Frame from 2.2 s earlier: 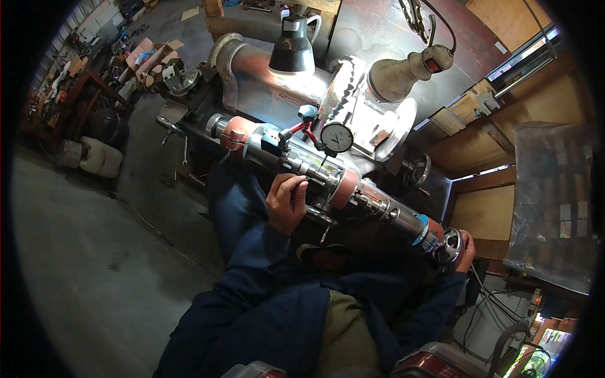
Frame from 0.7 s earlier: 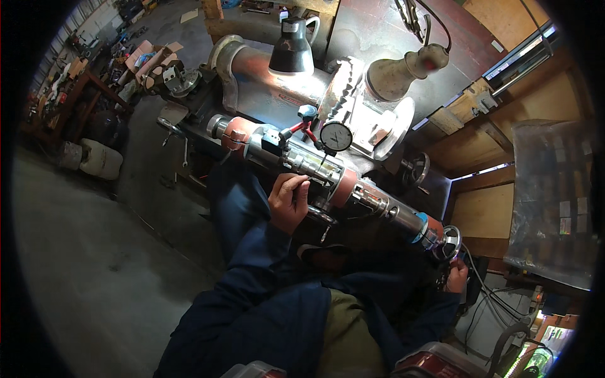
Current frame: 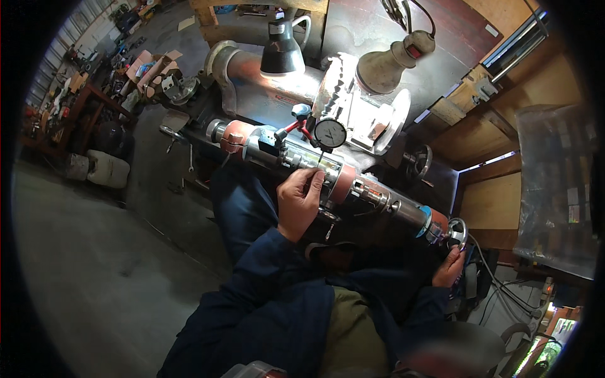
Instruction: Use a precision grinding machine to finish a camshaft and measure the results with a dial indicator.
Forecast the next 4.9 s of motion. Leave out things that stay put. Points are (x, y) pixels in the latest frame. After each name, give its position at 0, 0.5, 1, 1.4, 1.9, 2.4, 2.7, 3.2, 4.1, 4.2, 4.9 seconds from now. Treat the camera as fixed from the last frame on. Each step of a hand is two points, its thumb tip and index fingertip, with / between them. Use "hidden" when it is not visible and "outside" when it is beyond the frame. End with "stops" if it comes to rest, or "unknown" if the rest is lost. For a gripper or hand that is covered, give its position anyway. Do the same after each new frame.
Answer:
small metal hex key: (322, 171) hidden hidden hidden hidden (327, 172) (302, 169) (335, 207) hidden hidden hidden
left hand: (321, 175)/(320, 172) (327, 178)/(324, 179) (331, 178)/(323, 186) (331, 180)/(323, 185) (331, 181)/(322, 185) (329, 184)/(322, 185) (300, 173)/(298, 172) (333, 210)/(331, 206) (367, 246)/(363, 241) (369, 244)/(365, 239) (371, 238)/(367, 234)
right hand: (456, 249)/(455, 246) (449, 253)/(454, 248) (449, 253)/(454, 248) (451, 253)/(453, 246) (450, 253)/(453, 246) (459, 257)/(458, 247) (453, 257)/(456, 250) (473, 229)/(470, 227) (464, 252)/(461, 250) (469, 247)/(465, 245) (465, 226)/(458, 223)

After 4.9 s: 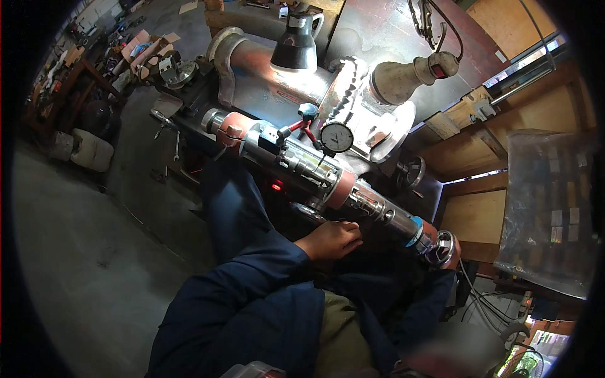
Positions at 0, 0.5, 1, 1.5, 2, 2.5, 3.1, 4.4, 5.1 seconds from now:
small metal hex key: hidden hidden (375, 255) (374, 183) (362, 184) (361, 188) (360, 186) hidden hidden
left hand: (361, 244)/(357, 240) (361, 244)/(357, 239) (366, 255)/(371, 249) (318, 189)/(318, 181) (321, 187)/(320, 167) (322, 188)/(321, 168) (323, 189)/(320, 167) (317, 184)/(318, 185) (319, 187)/(315, 174)
right hand: (451, 238)/(444, 234) (439, 246)/(437, 243) (372, 255)/(377, 234) (382, 186)/(380, 178) (368, 186)/(368, 182) (367, 187)/(368, 184) (364, 185)/(375, 186) (448, 258)/(444, 255) (454, 232)/(449, 233)

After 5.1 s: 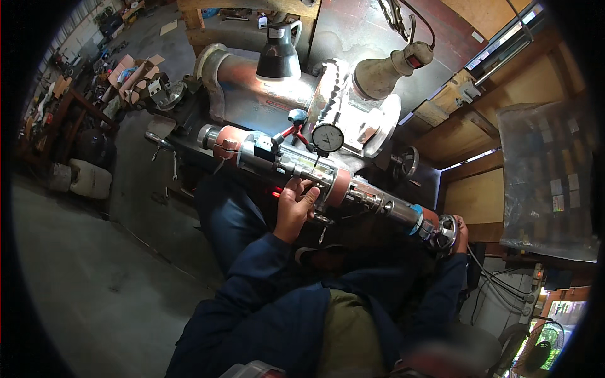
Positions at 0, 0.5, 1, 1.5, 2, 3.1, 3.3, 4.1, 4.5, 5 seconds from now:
small metal hex key: hidden hidden (396, 181) (358, 183) (357, 182) hidden hidden hidden hidden hidden
left hand: (317, 188)/(312, 176) (321, 190)/(315, 171) (320, 188)/(315, 170) (321, 187)/(316, 170) (322, 187)/(318, 168) (326, 188)/(324, 171) (328, 188)/(327, 180) (302, 183)/(307, 188) (305, 188)/(304, 198) (303, 187)/(304, 183)
right hand: (456, 215)/(451, 218) (437, 238)/(435, 236) (407, 181)/(406, 181) (366, 180)/(364, 177) (363, 181)/(365, 177) (411, 173)/(415, 176) (459, 200)/(461, 196) (454, 220)/(452, 218) (440, 244)/(439, 242) (458, 220)/(454, 218)

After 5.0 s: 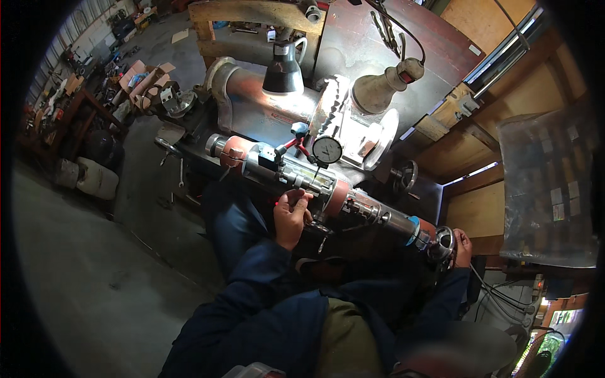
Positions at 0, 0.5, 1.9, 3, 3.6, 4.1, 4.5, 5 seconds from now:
small metal hex key: hidden hidden (356, 192) (355, 195) (394, 173) hidden hidden hidden
left hand: (304, 197)/(305, 194) (309, 196)/(307, 191) (319, 198)/(317, 182) (322, 198)/(317, 178) (320, 196)/(318, 178) (309, 193)/(314, 200) (302, 191)/(304, 196) (301, 192)/(301, 195)
right hand: (456, 232)/(453, 230) (440, 241)/(437, 239) (360, 190)/(360, 187) (358, 190)/(363, 192) (402, 183)/(403, 184) (455, 247)/(450, 246) (459, 234)/(456, 235) (440, 248)/(438, 246)

